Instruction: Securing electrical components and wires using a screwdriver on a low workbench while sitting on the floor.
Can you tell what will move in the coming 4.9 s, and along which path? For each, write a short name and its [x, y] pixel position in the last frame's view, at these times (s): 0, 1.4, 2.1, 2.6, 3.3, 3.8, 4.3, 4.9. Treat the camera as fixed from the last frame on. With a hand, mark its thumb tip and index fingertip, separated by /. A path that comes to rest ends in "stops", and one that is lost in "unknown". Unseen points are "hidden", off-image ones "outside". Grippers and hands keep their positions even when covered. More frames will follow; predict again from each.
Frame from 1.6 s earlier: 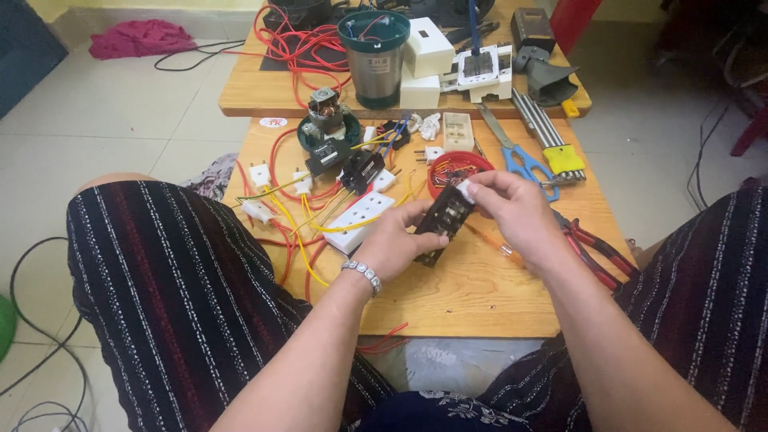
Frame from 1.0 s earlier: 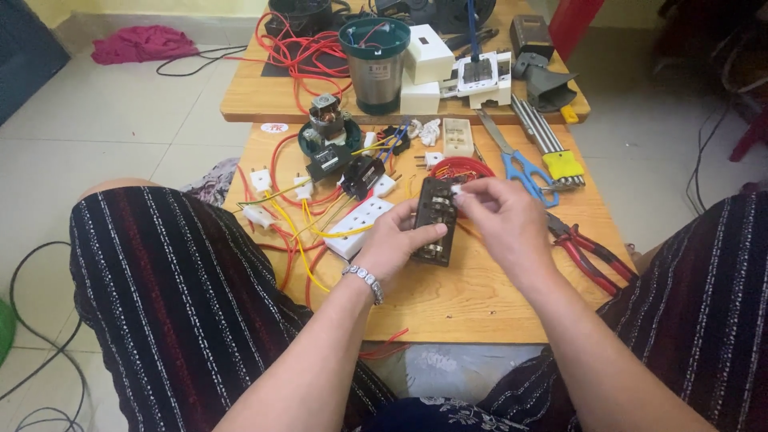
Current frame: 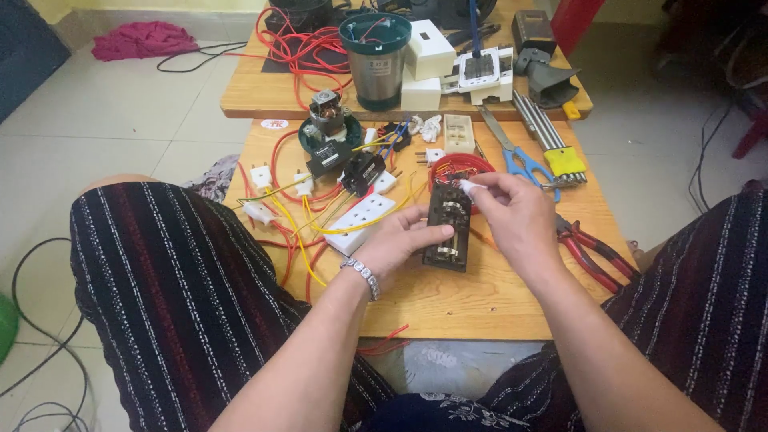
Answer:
black socket plate with metal contacts: [448, 226] [423, 195] [426, 208] [419, 206] [426, 195] stops
small white tissue wad: [467, 187] [442, 204] [450, 207] [444, 205] [427, 208] [438, 203] [436, 202] [442, 199]
left hand: [454, 233]/[448, 214] [422, 185]/[420, 178] [436, 191]/[427, 191] [423, 191]/[413, 177] [386, 180]/[404, 171] [379, 181]/[399, 171] stops
right hand: [471, 195]/[469, 183] [445, 213]/[444, 203] [447, 220]/[450, 212] [447, 219]/[448, 208] [430, 217]/[434, 212] [444, 211]/[446, 202] [440, 215]/[438, 199] [445, 206]/[445, 199]

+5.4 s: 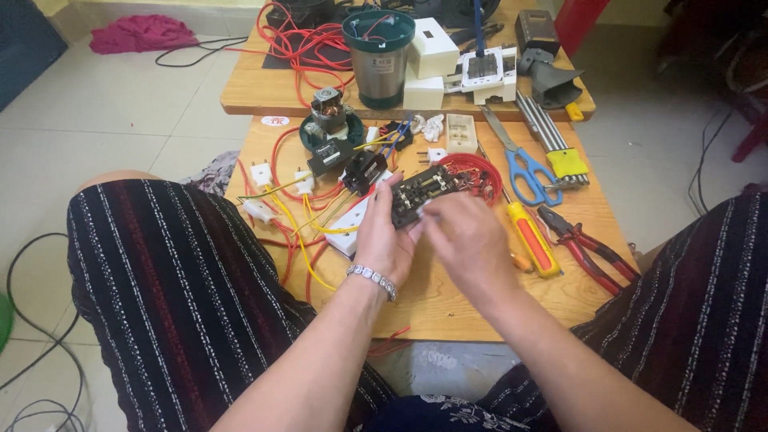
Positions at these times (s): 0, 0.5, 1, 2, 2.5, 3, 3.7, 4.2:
black socket plate with metal contacts: [422, 193] [422, 195] [425, 193] [424, 184] [410, 177] [405, 176] [401, 178] [426, 196]
small white tissue wad: [422, 211] [435, 206] [425, 214] [400, 221] [409, 218] [412, 223] [418, 221] [478, 179]
left hand: [378, 183]/[398, 172] [379, 182]/[402, 171] [380, 184]/[403, 172] [391, 189]/[398, 170] [389, 196]/[393, 163] [383, 185]/[393, 167] [375, 188]/[384, 168] [402, 185]/[405, 189]
right hand: [426, 219]/[424, 214] [441, 210]/[440, 205] [433, 215]/[432, 209] [405, 233]/[396, 225] [419, 226]/[410, 215] [420, 226]/[411, 217] [428, 228]/[422, 216] [484, 177]/[487, 164]

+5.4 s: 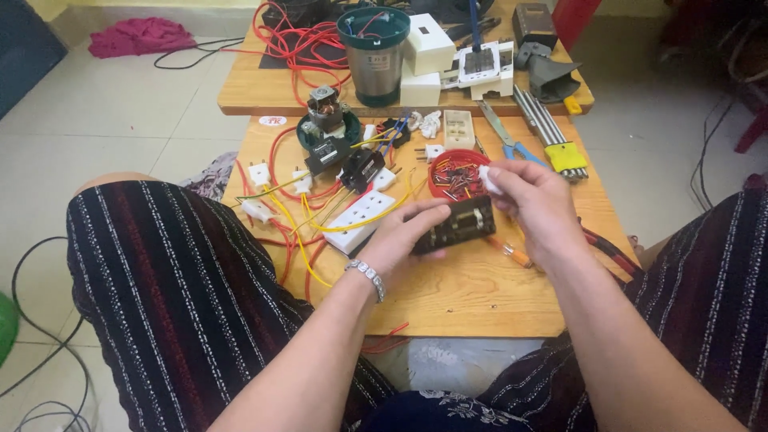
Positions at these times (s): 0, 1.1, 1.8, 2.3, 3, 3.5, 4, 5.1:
black socket plate with metal contacts: [454, 223] [442, 202] [460, 252] [440, 221] [443, 227] [446, 227] [445, 226] [442, 222]
small white tissue wad: [488, 179] [485, 188] [458, 201] stops
left hand: [454, 207]/[445, 202] [450, 213]/[430, 187] [457, 227]/[458, 233] [427, 199]/[430, 206] [445, 214]/[445, 209] [443, 212]/[444, 206] [443, 213]/[443, 204] [441, 210]/[440, 202]
right hand: [489, 171]/[493, 163] [484, 177]/[482, 173] [454, 197]/[457, 186] [457, 202]/[459, 193] [453, 211]/[462, 201] [458, 200]/[466, 194] [452, 209]/[463, 200] [453, 209]/[458, 203]

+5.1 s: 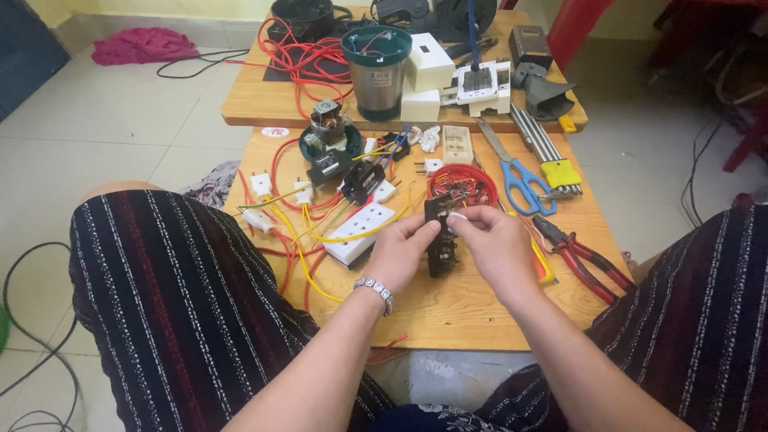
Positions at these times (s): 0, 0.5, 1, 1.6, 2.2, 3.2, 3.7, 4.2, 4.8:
black socket plate with metal contacts: [440, 236] [436, 233] [439, 234] [443, 230] [445, 241] [400, 197] [444, 256] [420, 239] [433, 263]
small white tissue wad: [456, 218] [464, 212] [452, 217] [466, 205] [461, 214] [445, 253] [457, 251] [469, 250] [469, 250]
left hand: [440, 224]/[439, 216] [430, 219]/[428, 211] [434, 220]/[436, 213] [426, 214]/[429, 207] [442, 219]/[435, 211] [374, 189]/[377, 180] [458, 237]/[450, 238] [429, 219]/[419, 212] [443, 241]/[437, 237]
right hand: [452, 224]/[456, 218] [470, 211]/[471, 204] [448, 224]/[455, 213] [463, 202]/[468, 189] [461, 217]/[467, 206] [444, 257]/[446, 248] [476, 238]/[468, 226] [475, 233]/[470, 228] [476, 222]/[470, 216]

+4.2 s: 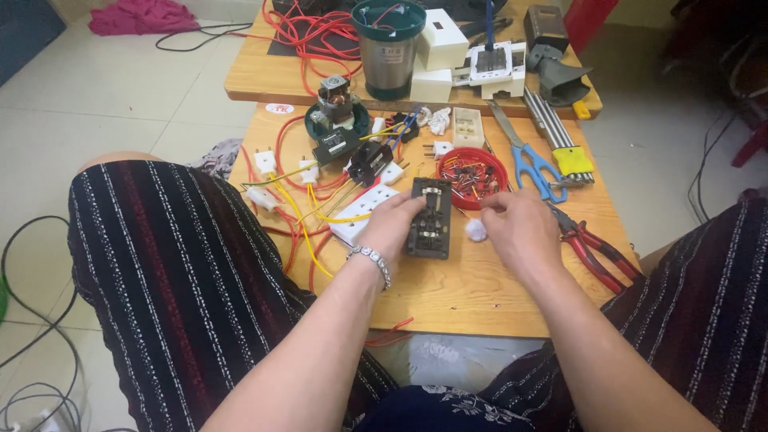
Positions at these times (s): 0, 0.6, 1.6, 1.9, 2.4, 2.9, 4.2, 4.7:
black socket plate with metal contacts: [430, 218] [442, 243] [436, 208] [432, 213] [439, 208] [437, 200] [438, 188] [434, 185]
small white tissue wad: [476, 229] [476, 229] [476, 229] [484, 208] [494, 170] stops
thin orange tester screwdriver: [464, 215] [464, 215] [464, 215] [464, 215] [464, 215] [464, 215] [462, 220] [483, 243]
left hand: [441, 197]/[429, 190] [453, 220]/[446, 217] [420, 194]/[420, 191] [420, 194]/[417, 195] [429, 193]/[424, 189] [432, 190]/[426, 183] [424, 193]/[420, 191] [429, 197]/[423, 188]
right hand: [486, 214]/[481, 210] [488, 202]/[482, 197] [508, 210]/[508, 202] [485, 210]/[485, 207] [532, 199]/[537, 189] [524, 225]/[538, 209] [477, 225]/[467, 223] [478, 222]/[463, 228]

